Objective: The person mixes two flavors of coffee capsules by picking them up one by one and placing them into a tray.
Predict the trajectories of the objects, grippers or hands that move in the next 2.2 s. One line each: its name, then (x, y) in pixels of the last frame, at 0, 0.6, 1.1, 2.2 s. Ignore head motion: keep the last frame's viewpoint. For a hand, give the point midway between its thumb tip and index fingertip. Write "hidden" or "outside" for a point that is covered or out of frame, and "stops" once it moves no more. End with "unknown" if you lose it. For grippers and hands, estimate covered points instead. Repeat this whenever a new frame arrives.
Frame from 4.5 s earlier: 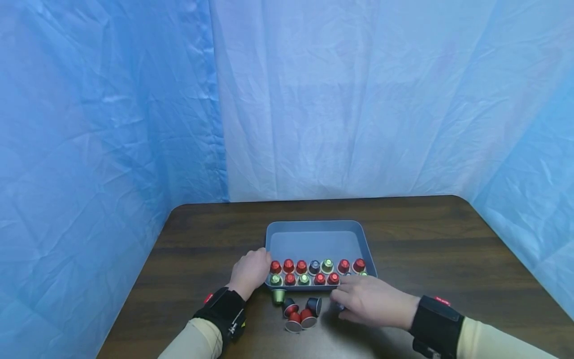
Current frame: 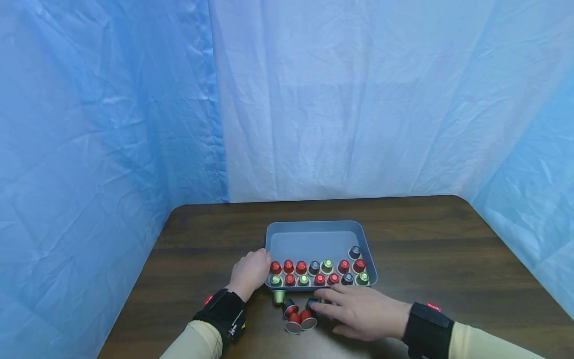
dark blue coffee capsule: (312, 304) hidden hidden (329, 302)

